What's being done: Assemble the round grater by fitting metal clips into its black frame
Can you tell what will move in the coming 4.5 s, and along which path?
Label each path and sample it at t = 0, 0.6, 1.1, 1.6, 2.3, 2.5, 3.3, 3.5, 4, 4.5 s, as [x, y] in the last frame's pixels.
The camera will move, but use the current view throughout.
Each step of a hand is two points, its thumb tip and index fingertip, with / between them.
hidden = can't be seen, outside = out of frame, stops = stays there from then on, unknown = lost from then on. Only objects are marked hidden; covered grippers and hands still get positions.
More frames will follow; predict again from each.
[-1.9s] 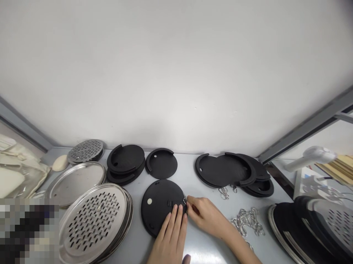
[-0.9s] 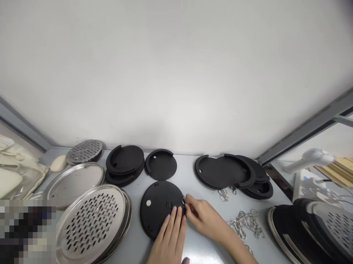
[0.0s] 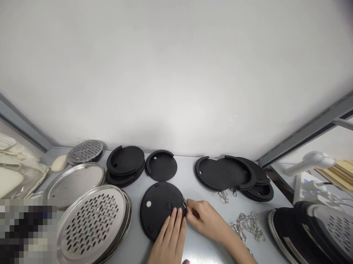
left hand: [187, 251]/[186, 218] [186, 250]/[186, 218] [189, 252]/[186, 218] [190, 254]/[186, 219] [189, 253]/[186, 219] [186, 251]/[186, 219] [181, 250]/[186, 218] [181, 250]/[186, 219] [182, 253]/[187, 219] [184, 258]/[186, 223]
right hand: [190, 209]/[195, 217] [189, 209]/[195, 217] [189, 209]/[196, 217] [190, 210]/[196, 217] [189, 209]/[195, 215] [188, 208]/[194, 215] [188, 208]/[195, 219] [187, 206]/[194, 217] [186, 207]/[192, 216] [184, 204]/[189, 214]

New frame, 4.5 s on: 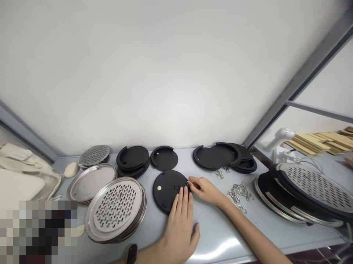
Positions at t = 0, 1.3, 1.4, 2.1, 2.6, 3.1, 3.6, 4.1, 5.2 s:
small metal clip: [189, 183] [190, 186] [191, 186] [192, 187] [194, 189] [193, 192] [193, 194] stops
round black grater frame with white dot: [172, 192] [171, 191] [171, 192] [175, 203] stops
left hand: [195, 222]/[192, 195] [186, 210]/[187, 189] [187, 210]/[188, 189] [195, 216]/[193, 198] [188, 215]/[192, 201] [191, 220]/[192, 201] stops
right hand: [189, 184]/[194, 190] [190, 184]/[197, 193] [190, 185]/[197, 193] [191, 186]/[198, 193] [193, 190]/[203, 196] [193, 193]/[203, 200] [195, 196]/[203, 203] [196, 197]/[203, 203] [193, 194]/[203, 203]

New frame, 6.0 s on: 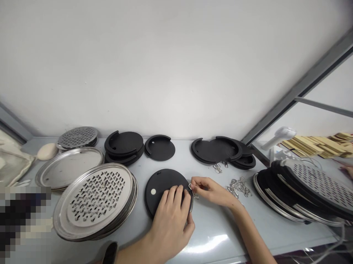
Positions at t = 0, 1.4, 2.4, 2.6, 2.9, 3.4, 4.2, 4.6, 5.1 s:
left hand: [187, 213]/[189, 194] [187, 210]/[189, 193] [187, 210]/[189, 194] [188, 210]/[190, 193] [188, 208]/[189, 192] [188, 208]/[189, 192] [188, 209]/[192, 185] [188, 207]/[188, 184] [188, 208]/[188, 186]
right hand: [191, 187]/[199, 193] [189, 185]/[199, 196] [190, 192]/[198, 203] [191, 192]/[199, 205] [191, 195]/[199, 206] [191, 196]/[199, 206] [191, 197]/[201, 208] [191, 198]/[203, 208] [192, 199]/[204, 209]

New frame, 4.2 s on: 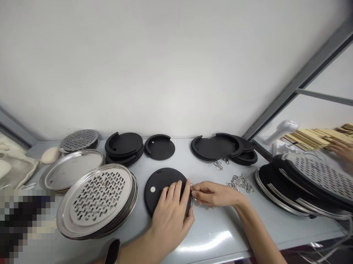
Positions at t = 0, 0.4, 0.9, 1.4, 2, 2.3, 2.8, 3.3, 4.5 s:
small metal clip: [192, 188] [191, 188] [192, 188] [192, 189] [193, 188] [194, 187] [199, 182] [196, 181] [197, 175]
right hand: [191, 194]/[201, 205] [191, 195]/[203, 205] [192, 196]/[204, 206] [193, 198]/[204, 206] [193, 197]/[204, 205] [196, 194]/[198, 206] [196, 185]/[188, 192] [197, 184]/[196, 192] [193, 179]/[191, 179]

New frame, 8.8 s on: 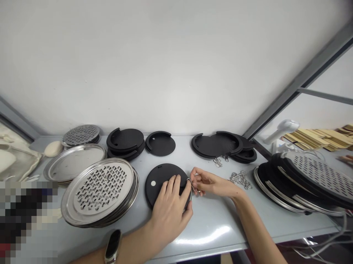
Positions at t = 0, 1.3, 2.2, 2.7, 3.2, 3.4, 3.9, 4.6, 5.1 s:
left hand: [187, 200]/[190, 182] [187, 200]/[187, 177] [188, 200]/[189, 179] [188, 200]/[189, 178] [188, 200]/[189, 177] [188, 200]/[187, 177] [188, 199]/[186, 176] [188, 200]/[191, 180] [188, 200]/[189, 179]
right hand: [193, 184]/[194, 183] [190, 184]/[199, 190] [190, 183]/[199, 190] [190, 184]/[199, 190] [190, 184]/[199, 190] [190, 184]/[199, 190] [190, 183]/[199, 190] [190, 183]/[200, 190] [190, 184]/[197, 194]

